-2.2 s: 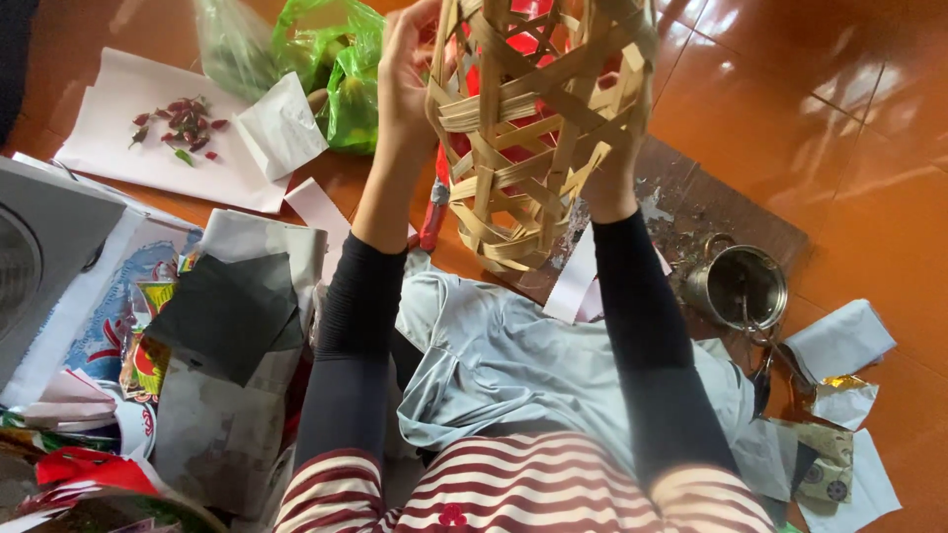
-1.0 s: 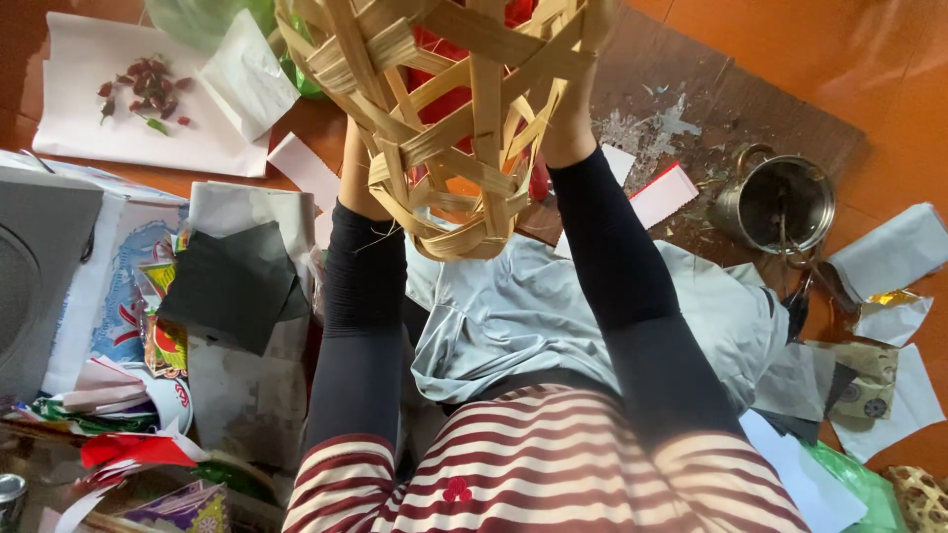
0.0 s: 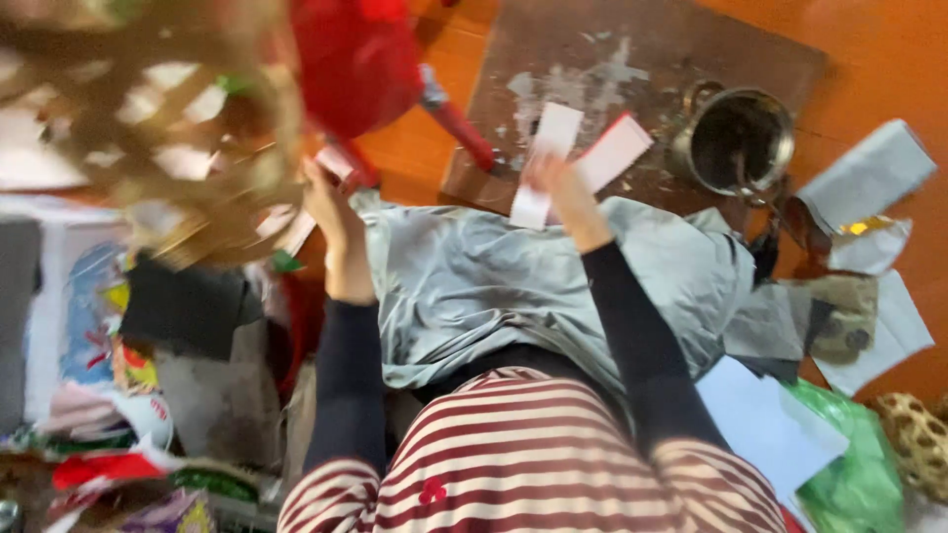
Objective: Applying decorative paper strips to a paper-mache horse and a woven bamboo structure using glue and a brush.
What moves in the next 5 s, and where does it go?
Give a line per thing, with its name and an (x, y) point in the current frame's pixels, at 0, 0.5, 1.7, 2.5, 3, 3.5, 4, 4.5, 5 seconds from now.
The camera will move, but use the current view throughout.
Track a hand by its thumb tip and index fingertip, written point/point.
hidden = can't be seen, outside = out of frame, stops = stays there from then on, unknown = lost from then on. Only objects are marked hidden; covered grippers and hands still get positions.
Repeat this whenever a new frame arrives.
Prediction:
red and white paper strip: (547, 157) (573, 139) (502, 146) (512, 143) (516, 143) (517, 143) (438, 200) outside hidden
wooden-handled glue brush: (739, 163) (751, 151) (516, 132) (556, 177) (556, 141) (736, 150) (679, 151) stops
left hand: (364, 176)/(365, 179) (523, 203)/(506, 203) (505, 201)/(511, 196) (506, 197)/(516, 192) (500, 209)/(487, 178) (518, 190)/(523, 184) (479, 190)/(461, 159) outside outside
right hand: (535, 160)/(531, 167) (733, 199)/(750, 172) (550, 163)/(540, 146) (587, 236)/(575, 206) (573, 178)/(565, 157) (694, 189)/(708, 166) (496, 163)/(485, 150) outside outside

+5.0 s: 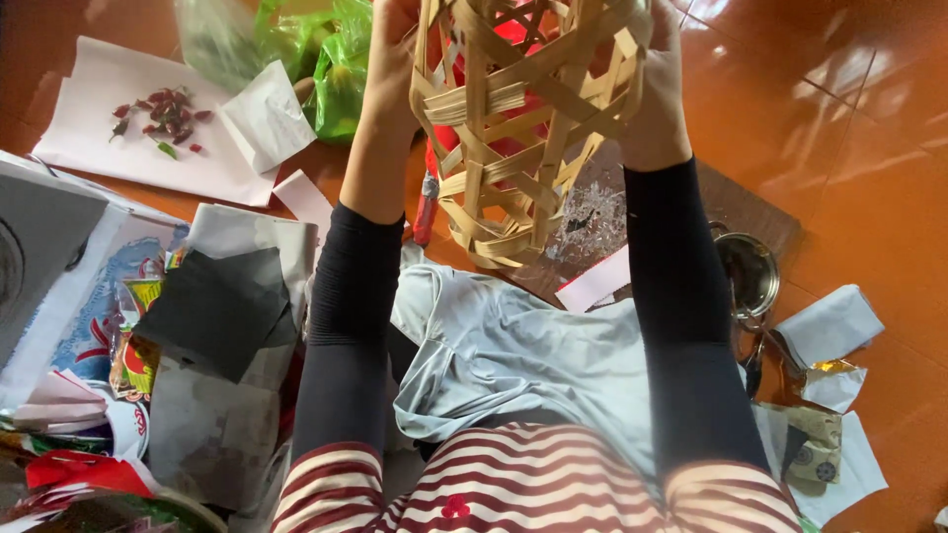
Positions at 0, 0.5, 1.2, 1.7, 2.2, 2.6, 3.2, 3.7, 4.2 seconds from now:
red and white paper strip: (597, 280) (597, 280) (597, 280) (597, 280) (597, 280) (597, 280) (633, 261) (646, 285) (603, 273)
wooden-handled glue brush: (740, 287) (740, 287) (740, 287) (740, 287) (740, 287) (740, 287) (730, 303) (742, 303) (685, 299)
left hand: (441, 22)/outside (444, 9)/outside (454, 11)/(452, 12) (451, 73)/(430, 44) (448, 154)/(420, 90) (397, 166)/(408, 159) (558, 299)/(555, 282) (556, 285)/(556, 282) (547, 297)/(557, 293)
right hand: (578, 54)/outside (634, 101)/(565, 45) (611, 79)/(573, 30) (596, 38)/outside (579, 65)/(601, 9) (604, 152)/(591, 127) (714, 335)/(732, 322) (716, 339)/(737, 324) (664, 321)/(647, 315)

